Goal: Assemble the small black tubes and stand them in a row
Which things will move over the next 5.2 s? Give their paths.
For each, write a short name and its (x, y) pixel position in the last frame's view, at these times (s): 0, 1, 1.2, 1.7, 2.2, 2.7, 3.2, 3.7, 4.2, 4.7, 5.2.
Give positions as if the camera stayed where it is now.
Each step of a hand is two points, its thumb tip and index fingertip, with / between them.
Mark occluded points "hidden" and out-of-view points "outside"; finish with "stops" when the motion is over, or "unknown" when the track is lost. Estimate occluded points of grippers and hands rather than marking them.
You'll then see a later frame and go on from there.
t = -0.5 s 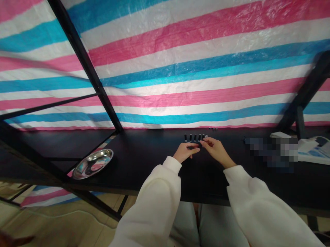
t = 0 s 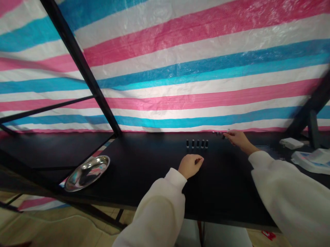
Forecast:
small black tube: (224, 136) (214, 134) stops
small black tube: (207, 144) (207, 144) (207, 144) (207, 144) (207, 144) (207, 144) (207, 144) (214, 142) (202, 153) (198, 154) (199, 156)
small clear cap: (229, 131) hidden hidden (218, 134) (218, 135) stops
left hand: (203, 160)/(204, 162) (206, 165)/(208, 167) (206, 165)/(208, 167) (205, 165)/(207, 167) (205, 165)/(207, 167) (205, 164)/(207, 166) (204, 161)/(205, 164) (203, 160)/(205, 161) (204, 154)/(201, 150) (199, 149)/(199, 149) (199, 148)/(198, 153)
right hand: (223, 134)/(224, 137) (213, 134)/(214, 135) (214, 134)/(214, 135) (217, 136)/(217, 137) unknown

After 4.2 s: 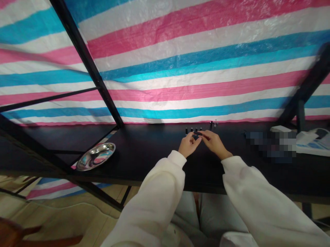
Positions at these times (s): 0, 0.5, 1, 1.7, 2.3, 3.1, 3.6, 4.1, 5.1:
small black tube: (199, 134) (195, 134) (195, 136) (195, 136) (195, 136) (195, 136) (196, 137) (198, 139) (214, 127)
small clear cap: hidden (201, 136) (201, 136) (201, 136) (200, 136) (199, 137) (201, 130) (203, 133) (218, 122)
left hand: (200, 139)/(199, 136) (197, 134)/(196, 135) (196, 133)/(195, 138) (195, 133)/(194, 140) (196, 133)/(194, 139) (198, 134)/(196, 136) (198, 135)/(195, 137) (203, 144)/(200, 147) (202, 144)/(197, 152)
right hand: (200, 137)/(198, 133) (200, 137)/(200, 138) (202, 135)/(203, 141) (201, 135)/(203, 142) (202, 135)/(203, 141) (198, 140)/(197, 140) (201, 136)/(201, 137) (200, 141)/(199, 141) (214, 125)/(216, 128)

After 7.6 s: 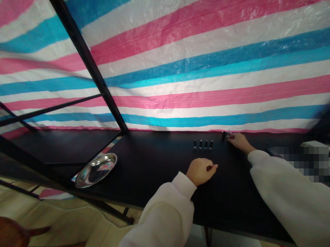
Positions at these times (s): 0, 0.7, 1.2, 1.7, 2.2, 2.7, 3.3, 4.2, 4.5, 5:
small black tube: (211, 144) (211, 144) (212, 145) (219, 145) (213, 157) (210, 156) (209, 159) stops
small clear cap: hidden hidden hidden hidden hidden (214, 153) (213, 154) (211, 158) stops
left hand: (217, 166)/(211, 174) (216, 165)/(210, 173) (214, 163)/(209, 171) (213, 159)/(208, 160) (208, 154)/(208, 154) (208, 153)/(208, 150) (208, 151)/(205, 157) (211, 155)/(208, 151) (211, 155)/(208, 153) (209, 153)/(206, 153)
right hand: (228, 140)/(229, 140) (231, 148)/(233, 148) (210, 148)/(213, 148) (217, 147)/(217, 145) (211, 156)/(210, 153) (213, 153)/(214, 158) (214, 152)/(213, 156) (209, 161)/(211, 162) (208, 162)/(212, 162) (209, 164)/(213, 164)

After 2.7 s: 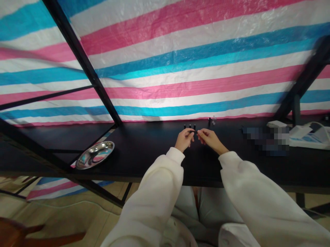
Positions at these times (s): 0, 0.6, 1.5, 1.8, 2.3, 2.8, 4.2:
left hand: (194, 133)/(195, 131) (194, 130)/(192, 136) (197, 134)/(195, 132) (197, 134)/(194, 134) (195, 132)/(193, 134) (195, 132)/(192, 135) (201, 139)/(197, 142)
right hand: (198, 132)/(199, 137) (199, 131)/(198, 136) (194, 137)/(197, 140) (194, 139)/(198, 140) (195, 141)/(198, 141) (198, 136)/(201, 138) (196, 137)/(197, 137)

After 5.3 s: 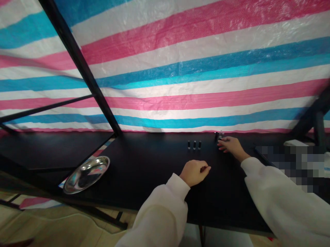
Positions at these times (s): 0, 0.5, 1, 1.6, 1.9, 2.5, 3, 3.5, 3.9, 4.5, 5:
small black tube: (200, 145) (200, 145) (200, 145) (200, 145) (200, 145) (200, 145) (200, 145) (200, 145) (200, 146) (202, 146) (201, 156)
small clear cap: (222, 135) (222, 137) (222, 137) (222, 137) (222, 139) (223, 141) stops
left hand: (210, 168)/(207, 173) (210, 170)/(208, 174) (210, 170)/(208, 174) (210, 170)/(208, 173) (210, 170)/(208, 173) (210, 169)/(208, 173) (210, 170)/(207, 173) (209, 169)/(208, 173) (209, 168)/(207, 172) (201, 155)/(198, 150) (200, 153)/(199, 153)
right hand: (218, 141)/(219, 141) (214, 139)/(217, 138) (215, 140)/(217, 138) (215, 141)/(217, 139) (219, 144)/(220, 141) (222, 144)/(223, 144) (221, 143)/(222, 143) (222, 153)/(223, 152) (200, 151)/(201, 148) (202, 150)/(203, 150) (203, 157)/(204, 155)

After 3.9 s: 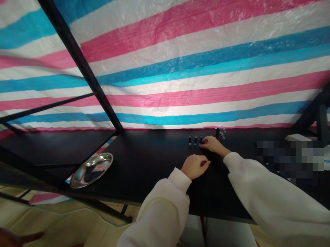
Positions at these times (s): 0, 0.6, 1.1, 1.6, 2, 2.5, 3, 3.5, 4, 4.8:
small black tube: (201, 141) (203, 141) (202, 152) (196, 150) (195, 151) (192, 149) (205, 159) (204, 158) (202, 159) (223, 141)
small clear cap: hidden hidden hidden (204, 147) (202, 150) (200, 149) (209, 144) (208, 147) (207, 149) (226, 135)
left hand: (209, 163)/(208, 166) (202, 150)/(198, 145) (201, 148)/(200, 148) (198, 144)/(197, 145) (199, 145)/(197, 147) (194, 142)/(192, 144) (210, 157)/(205, 158) (208, 157)/(202, 161) (206, 157)/(203, 161) (205, 157)/(206, 156)
right hand: (200, 146)/(202, 144) (203, 145)/(204, 145) (204, 152)/(205, 150) (208, 148)/(208, 147) (205, 151)/(205, 149) (204, 153)/(205, 151) (206, 150)/(207, 150) (205, 154)/(205, 153) (202, 157)/(205, 156) (222, 139)/(223, 142)

